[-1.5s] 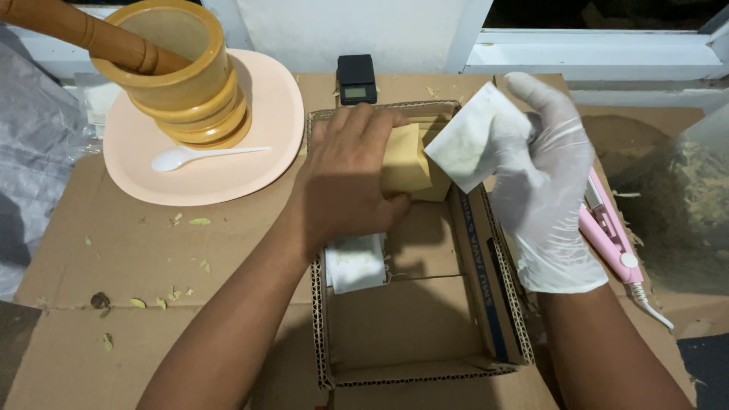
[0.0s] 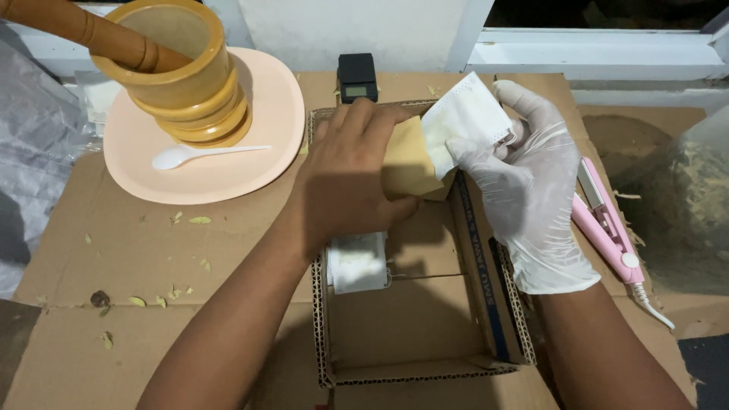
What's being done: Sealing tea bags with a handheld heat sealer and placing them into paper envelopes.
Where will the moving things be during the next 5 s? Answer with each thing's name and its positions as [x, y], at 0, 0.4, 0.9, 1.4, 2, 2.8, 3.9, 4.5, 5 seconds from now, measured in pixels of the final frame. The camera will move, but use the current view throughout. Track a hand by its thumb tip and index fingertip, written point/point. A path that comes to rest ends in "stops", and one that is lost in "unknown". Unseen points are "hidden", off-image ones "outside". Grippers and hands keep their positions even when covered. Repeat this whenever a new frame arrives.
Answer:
white tea bag bundle: [465, 125] [465, 124] [455, 138] [447, 148] [440, 148] hidden hidden hidden hidden
left hand: [416, 201]/[408, 117] [415, 207]/[409, 116] [417, 201]/[402, 114] [419, 207]/[407, 123] [419, 205]/[414, 119] [432, 203]/[422, 123] [416, 192]/[403, 109] [420, 203]/[415, 116] [422, 200]/[408, 111]
right hand: [459, 142]/[497, 90] [460, 143]/[498, 89] [435, 157]/[461, 106] [439, 156]/[464, 100] [432, 170]/[460, 96] [427, 161]/[454, 91] [447, 173]/[456, 99] [450, 165]/[450, 99] [456, 150]/[464, 86]

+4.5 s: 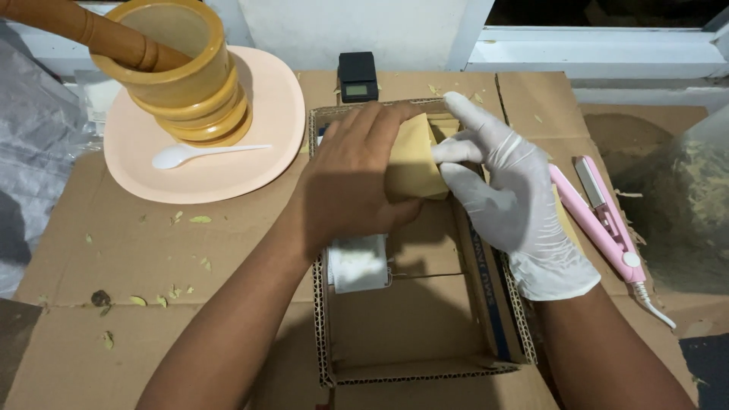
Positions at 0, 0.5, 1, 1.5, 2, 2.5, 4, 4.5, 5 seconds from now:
small brown paper envelope: [413, 158] [414, 152] [415, 154] [424, 172] [439, 158] [420, 177] [419, 173] [419, 167] [420, 161]
left hand: [421, 202]/[417, 115] [424, 199]/[410, 110] [435, 181]/[420, 96] [431, 172]/[430, 138] [414, 200]/[408, 103] [409, 183]/[412, 103] [417, 172]/[412, 156] [402, 148]/[401, 148] [401, 155]/[403, 117]
right hand: [452, 164]/[453, 97] [458, 149]/[466, 85] [469, 155]/[469, 89] [464, 152]/[477, 85] [489, 139]/[512, 67] [449, 156]/[448, 88] [435, 172]/[437, 101] [447, 152]/[464, 86] [448, 157]/[457, 103]

